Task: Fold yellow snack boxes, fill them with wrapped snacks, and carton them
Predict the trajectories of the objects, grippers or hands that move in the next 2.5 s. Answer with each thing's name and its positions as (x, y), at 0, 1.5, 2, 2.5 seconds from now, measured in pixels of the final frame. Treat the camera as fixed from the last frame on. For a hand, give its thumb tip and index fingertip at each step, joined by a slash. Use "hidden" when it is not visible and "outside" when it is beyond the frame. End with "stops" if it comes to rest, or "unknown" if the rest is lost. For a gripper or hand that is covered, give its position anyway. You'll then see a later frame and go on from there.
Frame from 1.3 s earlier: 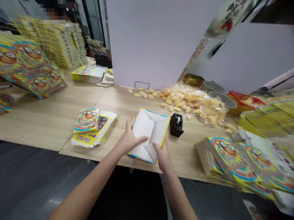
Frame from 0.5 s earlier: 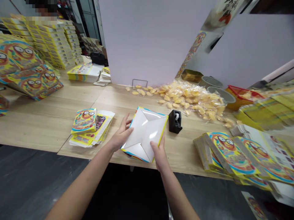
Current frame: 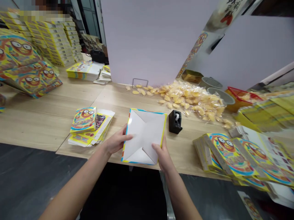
display carton with white interior: (145, 137) (140, 134) (147, 145) (149, 133)
left hand: (136, 135)/(138, 123) (127, 120)/(127, 124) (165, 161)/(168, 142) (199, 152)/(192, 132)
right hand: (153, 142)/(161, 130) (137, 153)/(136, 143) (248, 156)/(246, 152) (246, 167)/(244, 167)

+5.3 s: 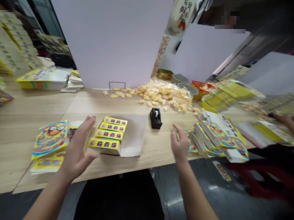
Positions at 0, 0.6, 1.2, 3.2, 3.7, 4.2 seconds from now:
stack of four yellow snack boxes: (109, 134) (115, 133) (114, 136) stops
yellow cartoon snack box: (191, 142) (167, 147) (140, 115) (111, 117) stops
stack of three yellow snack boxes: (215, 133) (215, 133) (215, 133) (216, 137) (184, 139) (173, 146)
right hand: (169, 132)/(170, 126) (166, 142)/(171, 146) (146, 122)/(148, 116) (219, 134)/(218, 138) unknown

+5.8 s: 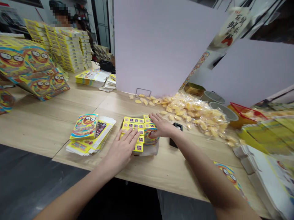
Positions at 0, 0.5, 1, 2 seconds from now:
pair of yellow snack boxes: (228, 177) (213, 177) (194, 171) (183, 150)
left hand: (133, 151)/(140, 134) (163, 188)/(166, 174) (193, 172)/(184, 156) (144, 161)/(150, 145)
right hand: (150, 136)/(148, 115) (228, 168)/(228, 172) (201, 166)/(196, 165) (188, 165)/(194, 148)

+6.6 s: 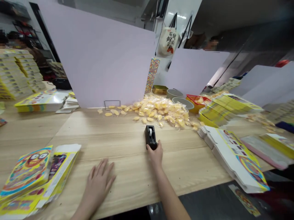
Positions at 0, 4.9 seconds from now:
black tape dispenser: (151, 137) (168, 137)
pile of wrapped yellow snacks: (161, 110) (142, 126)
left hand: (112, 175)/(112, 163) (135, 114)/(135, 112)
right hand: (149, 144)/(156, 139) (156, 119)/(159, 119)

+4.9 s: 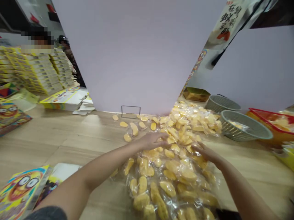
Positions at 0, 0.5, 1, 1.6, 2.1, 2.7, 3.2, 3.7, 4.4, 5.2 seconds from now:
black tape dispenser: (228, 215) (228, 215) (228, 215) outside outside outside outside outside outside outside
pile of wrapped yellow snacks: (172, 160) (168, 155) (173, 184) outside outside (175, 206) stops
yellow cartoon snack box: (22, 191) (22, 191) (22, 191) (22, 191) (22, 191) (20, 198) outside outside hidden outside
left hand: (162, 137)/(162, 131) (140, 144)/(138, 135) (149, 168)/(150, 151) outside outside outside/(1, 207) outside outside outside unknown
right hand: (194, 146)/(198, 145) (140, 122)/(140, 115) (152, 136)/(153, 128) outside unknown

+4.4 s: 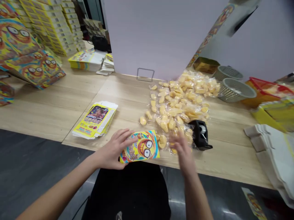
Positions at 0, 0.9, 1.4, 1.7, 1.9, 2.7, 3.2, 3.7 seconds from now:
yellow cartoon snack box: (140, 146) (153, 136) (224, 155) (224, 155) (224, 155) (224, 155) (225, 153) hidden
flat yellow box blank: (95, 119) (95, 119) (96, 119) (132, 124) (141, 133) (136, 161) (125, 144) (128, 143)
left hand: (125, 159)/(138, 140) (150, 158)/(144, 141) (98, 130)/(101, 119) (122, 144)/(130, 132) (132, 147)/(127, 128) (131, 169)/(148, 154) (120, 134)/(110, 119) (117, 132)/(105, 119)
right hand: (176, 143)/(176, 137) (164, 144)/(163, 137) unknown

